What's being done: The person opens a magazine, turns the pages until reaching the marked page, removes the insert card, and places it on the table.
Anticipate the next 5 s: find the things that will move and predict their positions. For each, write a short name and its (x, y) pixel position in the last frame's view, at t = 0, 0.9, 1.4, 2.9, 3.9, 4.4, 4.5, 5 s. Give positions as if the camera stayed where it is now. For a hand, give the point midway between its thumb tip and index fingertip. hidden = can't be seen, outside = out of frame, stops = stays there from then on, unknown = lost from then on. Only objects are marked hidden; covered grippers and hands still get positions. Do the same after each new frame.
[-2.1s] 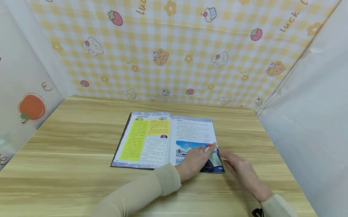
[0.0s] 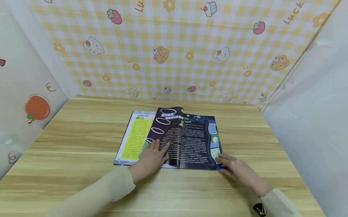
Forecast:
left hand: (167, 151) (151, 153) (149, 151) (149, 152) (202, 163) (214, 162) (214, 158) (214, 151)
right hand: (217, 166) (217, 165) (219, 165) (221, 158) (223, 159) stops

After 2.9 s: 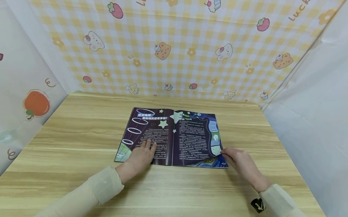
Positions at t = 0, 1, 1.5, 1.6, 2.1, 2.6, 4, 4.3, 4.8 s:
left hand: (150, 150) (203, 161) (215, 160) (215, 157) (214, 149) (211, 153) (160, 142) (153, 146) (143, 149)
right hand: (221, 156) (223, 157) (224, 158) (224, 158) (223, 159) (217, 164) stops

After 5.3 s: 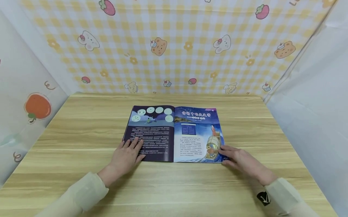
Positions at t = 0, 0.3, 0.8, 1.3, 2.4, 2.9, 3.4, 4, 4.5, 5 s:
left hand: (140, 149) (140, 149) (140, 149) (140, 149) (209, 158) (218, 153) (220, 153) (221, 147) (197, 140) (175, 138)

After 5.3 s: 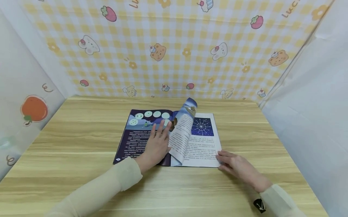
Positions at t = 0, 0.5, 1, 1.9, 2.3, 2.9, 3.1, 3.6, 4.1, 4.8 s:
left hand: (166, 142) (153, 148) (140, 152) (141, 158) (141, 158) (184, 160) (200, 164) (210, 161) (211, 152) (204, 150)
right hand: (217, 164) (217, 163) (218, 162) (220, 162) (222, 161) (223, 161) (223, 161) (222, 162) (224, 160) (216, 167)

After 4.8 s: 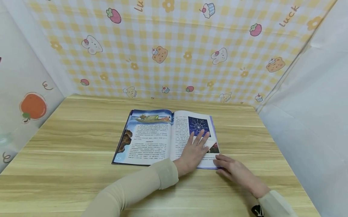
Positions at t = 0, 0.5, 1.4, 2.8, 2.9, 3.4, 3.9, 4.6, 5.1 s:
left hand: (202, 151) (195, 154) (157, 153) (140, 159) (140, 159) (140, 159) (140, 160) (142, 155) (191, 161)
right hand: (214, 168) (215, 168) (215, 167) (218, 164) (218, 164) (218, 161) (217, 157) stops

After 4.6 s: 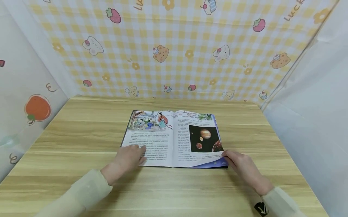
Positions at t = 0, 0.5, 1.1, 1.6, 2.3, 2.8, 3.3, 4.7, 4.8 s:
left hand: (144, 155) (194, 161) (210, 155) (211, 150) (200, 150) (185, 150) (171, 148) (140, 159) (140, 159)
right hand: (223, 158) (221, 157) (223, 158) (220, 162) (216, 165) (216, 165) (216, 165) stops

